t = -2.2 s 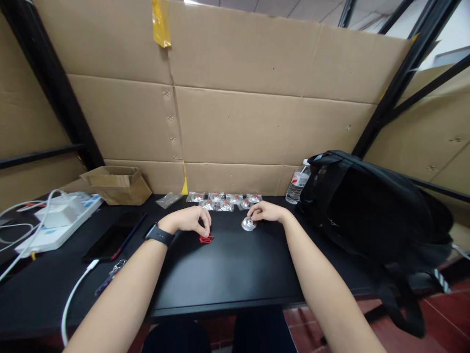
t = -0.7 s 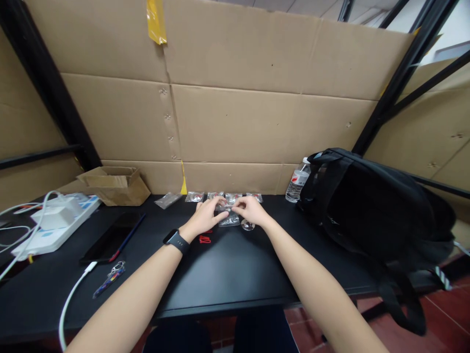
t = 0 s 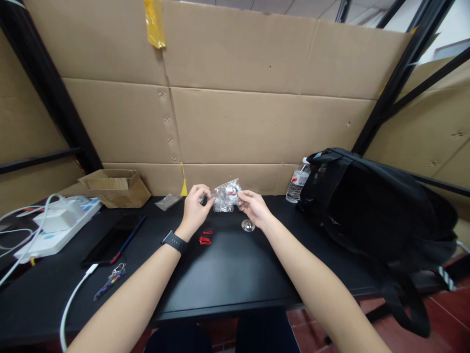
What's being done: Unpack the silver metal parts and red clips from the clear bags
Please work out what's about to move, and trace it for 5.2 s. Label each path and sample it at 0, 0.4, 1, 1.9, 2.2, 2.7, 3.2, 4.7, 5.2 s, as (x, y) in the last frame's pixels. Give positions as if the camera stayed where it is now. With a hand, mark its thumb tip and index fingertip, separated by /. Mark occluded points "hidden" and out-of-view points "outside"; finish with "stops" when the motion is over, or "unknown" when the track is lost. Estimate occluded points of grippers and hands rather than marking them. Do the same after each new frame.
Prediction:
clear plastic bag: (227, 193) (226, 194) (225, 198) (229, 201) (226, 207) (225, 199) (224, 208) (173, 199) (168, 198)
left hand: (213, 197)/(212, 198) (217, 196)/(218, 194) (220, 200)/(220, 198) (209, 201)/(208, 202) (225, 205)/(224, 205) (222, 200)/(221, 200) (217, 197)/(216, 197) (171, 195)/(171, 192) (175, 205)/(176, 195)
right hand: (237, 194)/(240, 195) (234, 197)/(238, 196) (231, 201)/(234, 201) (240, 195)/(240, 195) (234, 199)/(235, 195) (232, 205)/(233, 199) (232, 213)/(231, 207) (235, 207)/(232, 200) (232, 210)/(229, 205)

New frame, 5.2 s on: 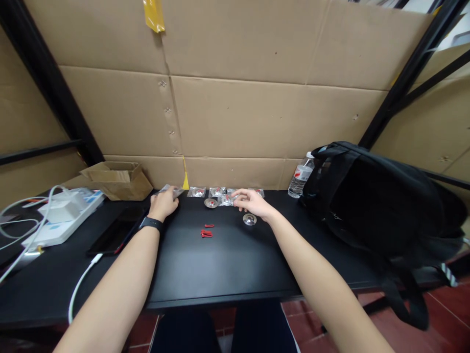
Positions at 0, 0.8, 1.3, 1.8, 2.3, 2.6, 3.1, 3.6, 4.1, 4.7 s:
silver metal disc: (211, 203) (212, 203) (235, 202) (236, 196) (244, 196) (249, 214) (249, 218) (249, 220) (250, 221) hidden
silver metal disc: hidden hidden hidden hidden (211, 203) (211, 203) (211, 203) (210, 202) (208, 205) (231, 204)
red clip: hidden hidden hidden (230, 196) (222, 206) (211, 224) (208, 227) stops
left hand: (177, 199)/(177, 189) (213, 200)/(213, 201) (227, 202)/(229, 201) (227, 200)/(227, 199) (217, 206)/(218, 207) (205, 222)/(207, 223) (205, 223)/(211, 226) (209, 203)/(214, 203) (208, 203)/(208, 207) (227, 204)/(232, 203)
right hand: (234, 204)/(231, 199) (232, 205)/(231, 201) (225, 214)/(227, 200) (230, 201)/(231, 193) (234, 205)/(236, 192) (252, 222)/(244, 209) (251, 227)/(243, 214) (247, 217)/(243, 210) (239, 212)/(234, 208) (223, 215)/(220, 198)

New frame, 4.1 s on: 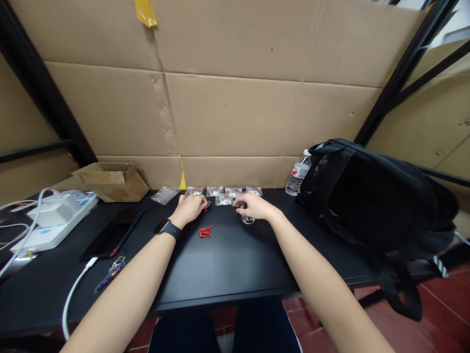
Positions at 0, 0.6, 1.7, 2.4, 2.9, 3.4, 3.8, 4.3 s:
clear plastic bag: (224, 201) hidden (226, 200) (222, 198) (217, 197) (230, 207) (235, 201) (232, 195)
silver metal disc: (206, 204) (229, 203) (247, 216) stops
red clip: hidden (230, 202) (207, 226) (207, 226) (207, 226) hidden hidden hidden
left hand: (206, 203)/(206, 206) (226, 202)/(230, 202) (213, 207)/(222, 206) (221, 208)/(217, 206) (214, 199)/(215, 203) (224, 199)/(223, 196) (221, 214)/(224, 212) (226, 207)/(227, 188)
right hand: (237, 211)/(232, 207) (221, 214)/(218, 197) (248, 228)/(244, 216) (238, 215)/(236, 211) (232, 209)/(228, 200) (231, 201)/(229, 202) (239, 191)/(238, 197) (242, 182)/(239, 186)

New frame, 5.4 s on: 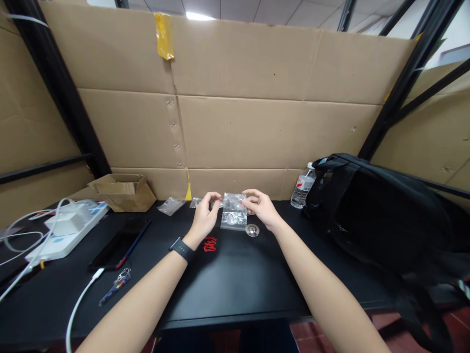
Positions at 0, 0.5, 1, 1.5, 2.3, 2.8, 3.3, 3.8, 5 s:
clear plastic bag: (234, 212) (226, 203) (174, 204) (174, 202) (170, 205) stops
silver metal disc: hidden (233, 217) (233, 218) (233, 218) (235, 206) (245, 203) (251, 228) stops
red clip: hidden hidden hidden hidden hidden (227, 209) (210, 237) stops
red clip: hidden hidden hidden hidden (237, 221) (237, 221) (237, 221) (237, 221) (225, 225)
left hand: (219, 203)/(223, 200) (217, 204)/(221, 205) (174, 199)/(172, 201) (182, 211)/(178, 202) (230, 212)/(231, 204) (221, 213)/(226, 204) (205, 236)/(211, 235) (209, 231)/(212, 234) (224, 219)/(224, 222)
right hand: (242, 201)/(243, 195) (240, 203)/(241, 195) (233, 225)/(232, 213) (232, 225)/(230, 213) (231, 211)/(233, 201) (238, 212)/(240, 199) (253, 238)/(247, 223) (247, 229)/(243, 222) (237, 222)/(234, 222)

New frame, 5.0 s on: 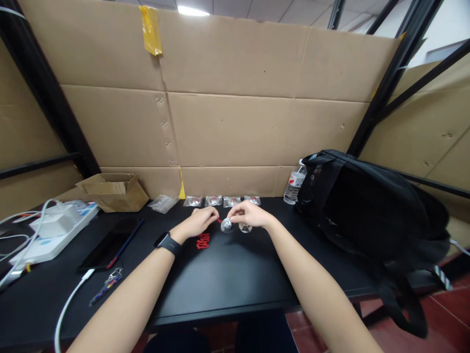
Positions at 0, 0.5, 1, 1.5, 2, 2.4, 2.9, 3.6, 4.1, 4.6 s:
clear plastic bag: (241, 207) (241, 207) (242, 207) (244, 205) (232, 211) (232, 210) (243, 201) (221, 213) (226, 202) (176, 192)
silver metal disc: (227, 226) (246, 225) stops
red clip: (219, 222) (206, 229) (205, 232) (205, 234) hidden hidden hidden hidden hidden hidden
left hand: (217, 216)/(218, 219) (204, 225)/(202, 227) (206, 228)/(204, 232) (213, 225)/(213, 226) (224, 227)/(229, 220) (223, 231)/(227, 222) (222, 231)/(227, 220) (218, 208)/(211, 189) (211, 208)/(219, 200) (176, 192)/(179, 191)
right hand: (229, 219)/(228, 219) (248, 221)/(247, 217) (248, 215)/(240, 203) (244, 211)/(243, 207) (238, 205)/(236, 207) (240, 203)/(237, 201) (247, 193)/(245, 191) (228, 208)/(229, 196) (233, 205)/(233, 192) (234, 207)/(235, 193)

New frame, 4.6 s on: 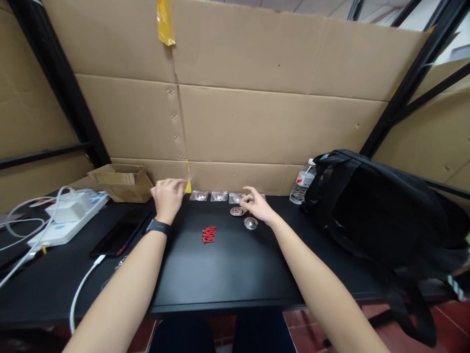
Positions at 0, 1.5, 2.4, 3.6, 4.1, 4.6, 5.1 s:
clear plastic bag: (184, 186) (171, 197) stops
silver metal disc: (237, 211) (235, 204) (244, 207) (250, 224) stops
silver metal disc: hidden hidden (240, 212) (240, 212) (241, 211) (229, 214) (226, 218)
red clip: hidden (233, 206) (216, 220) (211, 228) stops
red clip: hidden hidden hidden (241, 213) (235, 215) (229, 217) (228, 223)
left hand: (184, 187)/(186, 186) (226, 207)/(228, 206) (210, 217)/(216, 216) (211, 226)/(213, 225) (212, 225)/(214, 223) (217, 212)/(223, 211) (221, 220)/(226, 221)
right hand: (240, 204)/(242, 190) (226, 213)/(229, 200) (242, 217)/(239, 208) (246, 220)/(244, 215) (244, 217)/(242, 220) (235, 217)/(230, 214) (234, 222)/(227, 219)

